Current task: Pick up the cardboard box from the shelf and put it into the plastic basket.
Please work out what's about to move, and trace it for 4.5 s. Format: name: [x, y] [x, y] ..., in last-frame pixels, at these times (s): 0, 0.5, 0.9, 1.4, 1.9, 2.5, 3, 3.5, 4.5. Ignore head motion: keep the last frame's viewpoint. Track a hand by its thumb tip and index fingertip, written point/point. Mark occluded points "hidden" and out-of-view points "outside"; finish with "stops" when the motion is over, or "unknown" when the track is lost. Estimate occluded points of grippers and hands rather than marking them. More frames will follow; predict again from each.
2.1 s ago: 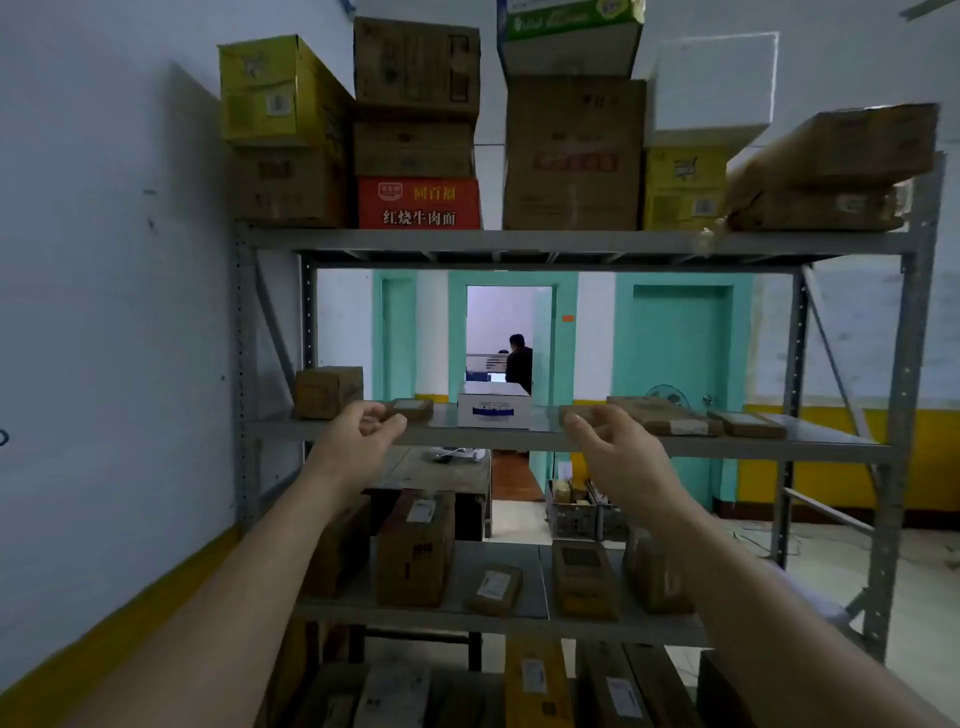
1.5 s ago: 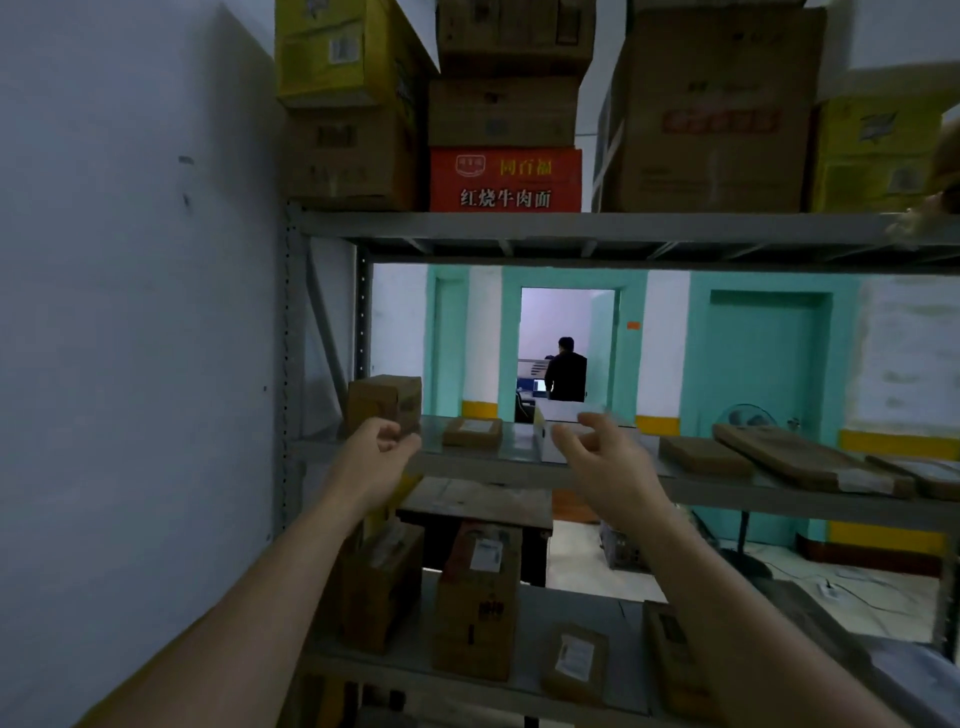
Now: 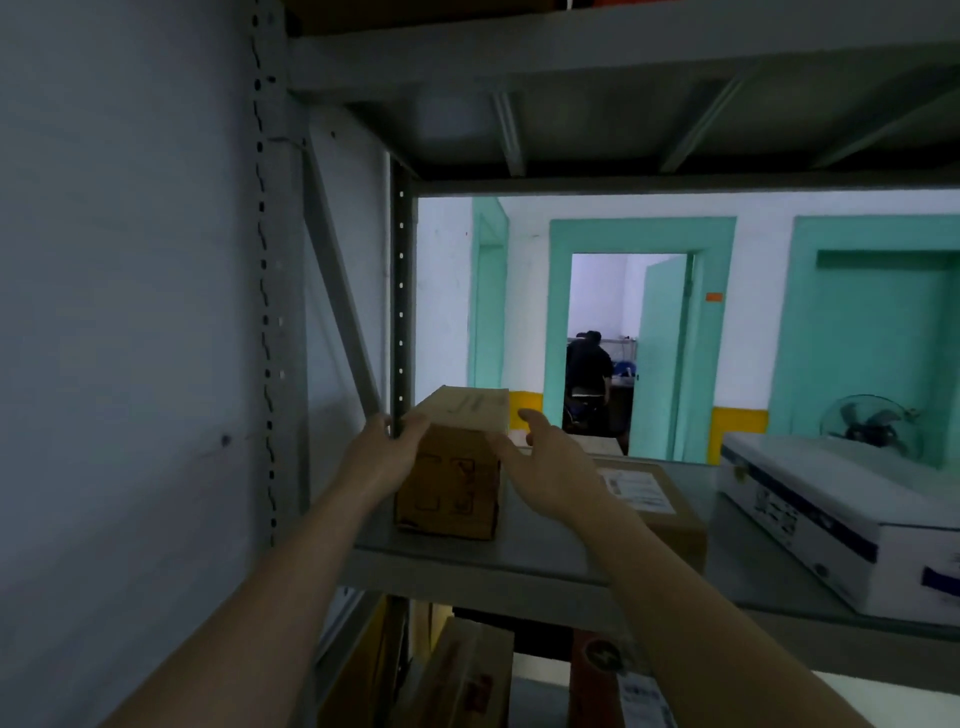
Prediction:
brown cardboard box with yellow tape: [454, 458] [456, 457] [456, 455] [472, 448] [466, 450] [468, 461] [476, 454] stops
left hand: [425, 410]/[393, 413] [422, 405]/[422, 432] [429, 393]/[430, 423] [431, 419]/[445, 435] [410, 413]/[427, 420] [435, 414]/[434, 405] [442, 415]/[443, 420] [451, 388]/[452, 402] [434, 408]/[443, 406]
right hand: [493, 425]/[519, 403] [478, 428]/[491, 407] [483, 423]/[495, 406] [484, 419]/[505, 400] [473, 430]/[498, 411] [488, 449]/[513, 424] [496, 423]/[510, 412] [474, 437]/[507, 410] [486, 426]/[518, 403]

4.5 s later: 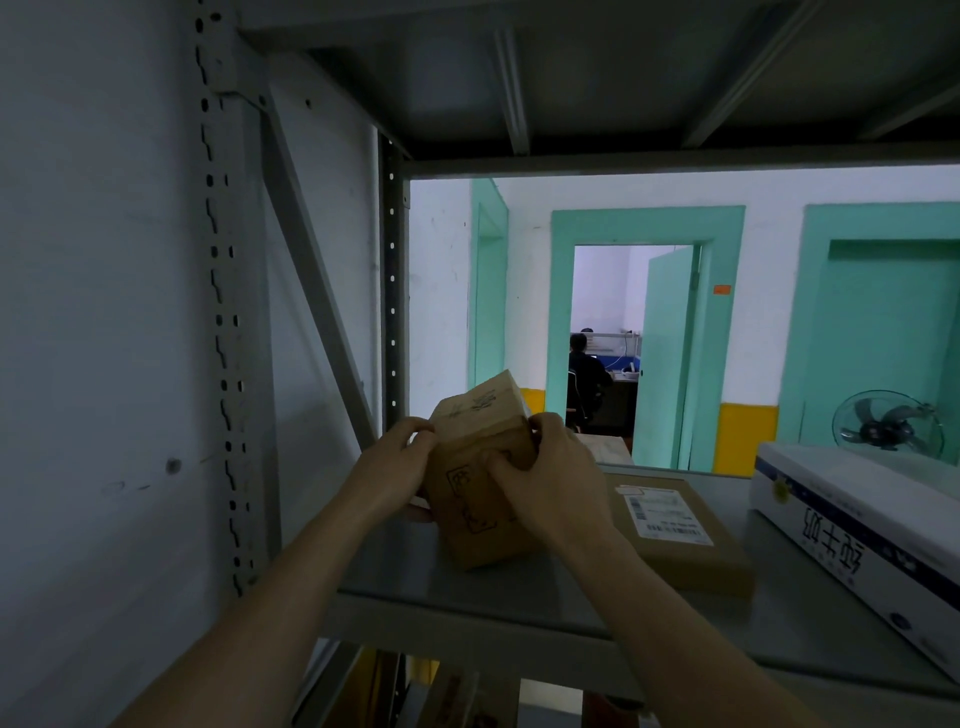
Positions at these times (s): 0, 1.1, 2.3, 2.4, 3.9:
brown cardboard box with yellow tape: [480, 471] [472, 476] [481, 397] [484, 398] [489, 394]
left hand: [427, 423]/[437, 419] [455, 431]/[435, 444] [480, 428]/[450, 347] [479, 438]/[442, 348] [477, 454]/[427, 339]
right hand: [488, 446]/[526, 416] [493, 433]/[513, 432] [491, 437]/[538, 355] [495, 446]/[545, 360] [505, 465]/[556, 354]

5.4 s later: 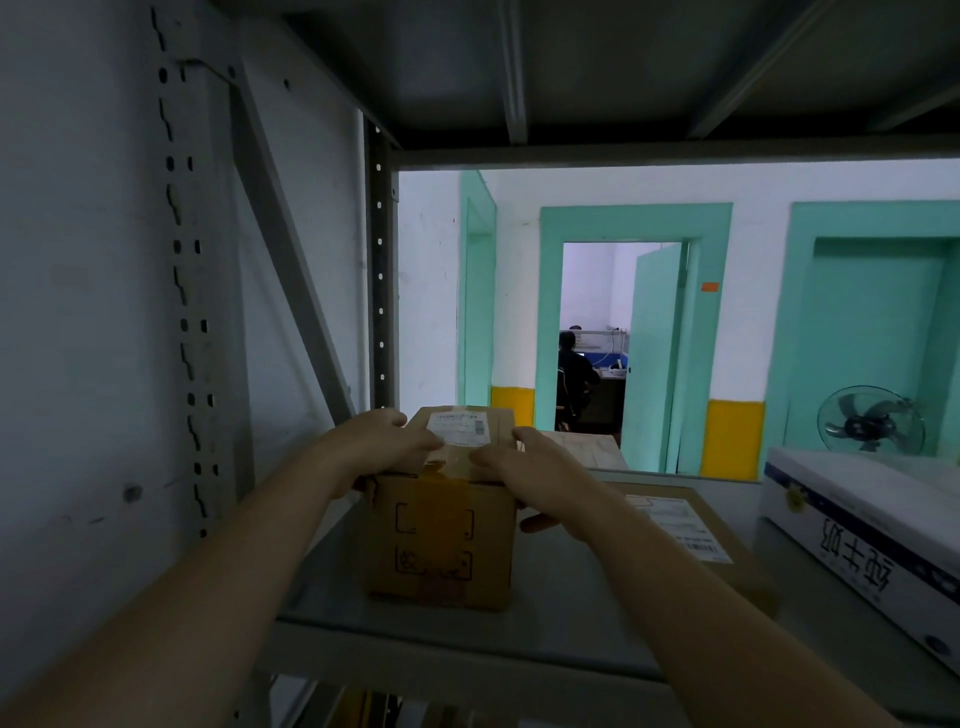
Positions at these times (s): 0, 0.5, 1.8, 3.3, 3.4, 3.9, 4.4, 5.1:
flat cardboard box with red-edged sticker: [682, 542] [682, 542] [752, 511] [876, 484] [863, 471] [828, 440] [867, 441] outside
left hand: [443, 433]/[418, 424] [586, 403]/[568, 371] [693, 530]/[660, 492] [726, 409]/[729, 377] [708, 396]/[702, 362] [673, 375]/[648, 356] [747, 501]/[694, 382] [815, 654]/[700, 430]
right hand: [477, 443]/[505, 429] [624, 441]/[653, 413] [718, 531]/[728, 496] [823, 425]/[855, 343] [831, 417]/[891, 337] [788, 461]/[796, 410] [801, 446]/[807, 403] [894, 661]/[924, 457]

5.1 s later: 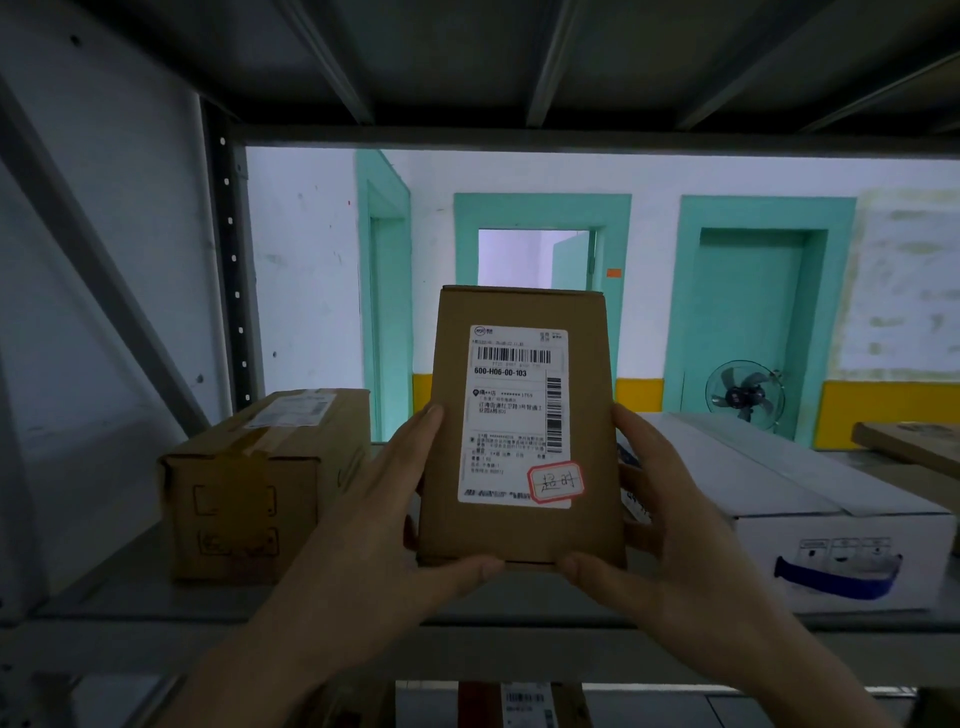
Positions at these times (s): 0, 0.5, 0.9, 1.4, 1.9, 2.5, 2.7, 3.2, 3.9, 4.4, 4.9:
flat cardboard box with red-edged sticker: [521, 426] [519, 428] [613, 403] outside hidden hidden hidden outside outside outside outside
left hand: [501, 575]/[429, 391] [497, 572]/[425, 391] [587, 556]/[514, 376] outside outside outside outside outside outside outside outside
right hand: [563, 573]/[611, 404] [554, 572]/[607, 407] [668, 558]/[748, 387] outside unknown

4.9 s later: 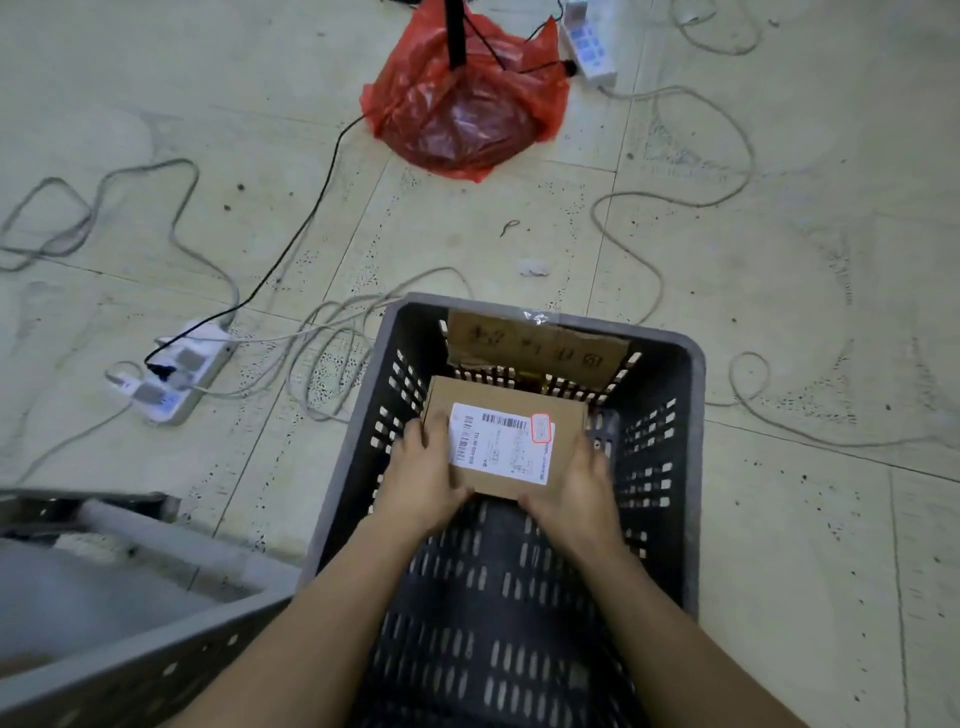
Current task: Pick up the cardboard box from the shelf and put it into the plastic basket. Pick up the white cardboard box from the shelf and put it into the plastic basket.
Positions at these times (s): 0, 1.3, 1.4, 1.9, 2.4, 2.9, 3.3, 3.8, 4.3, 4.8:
left hand: [471, 483]/[443, 413] [466, 449]/[446, 405] [468, 433]/[444, 388] unknown
right hand: [522, 495]/[577, 427] [521, 455]/[559, 418] [528, 435]/[567, 407] unknown

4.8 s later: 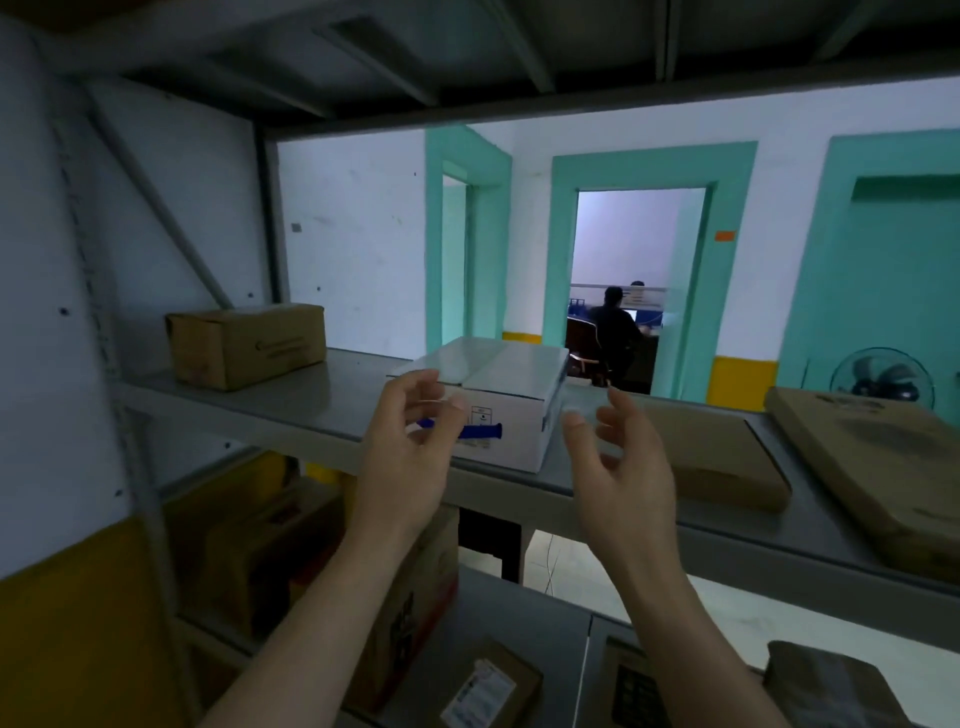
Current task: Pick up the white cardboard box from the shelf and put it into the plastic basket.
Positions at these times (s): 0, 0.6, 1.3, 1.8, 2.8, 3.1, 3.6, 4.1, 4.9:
white milk carton box with blue handle: [483, 398] [483, 398] [502, 374] [469, 369] [469, 373] [477, 381] [495, 397] [502, 379] [460, 315]
left hand: [460, 395]/[443, 375] [431, 358]/[423, 340] [437, 354]/[454, 366] [418, 285]/[455, 303] [413, 272]/[439, 313] [421, 319]/[431, 340] [437, 362]/[441, 357] [454, 349]/[454, 321] [395, 344]/[366, 270]
right hand: [576, 412]/[612, 381] [502, 381]/[552, 367] [479, 331]/[523, 297] [464, 307]/[486, 278] [441, 332]/[460, 322] [479, 345]/[500, 364] [497, 368]/[536, 359] [505, 357]/[540, 335] [458, 363]/[489, 298]

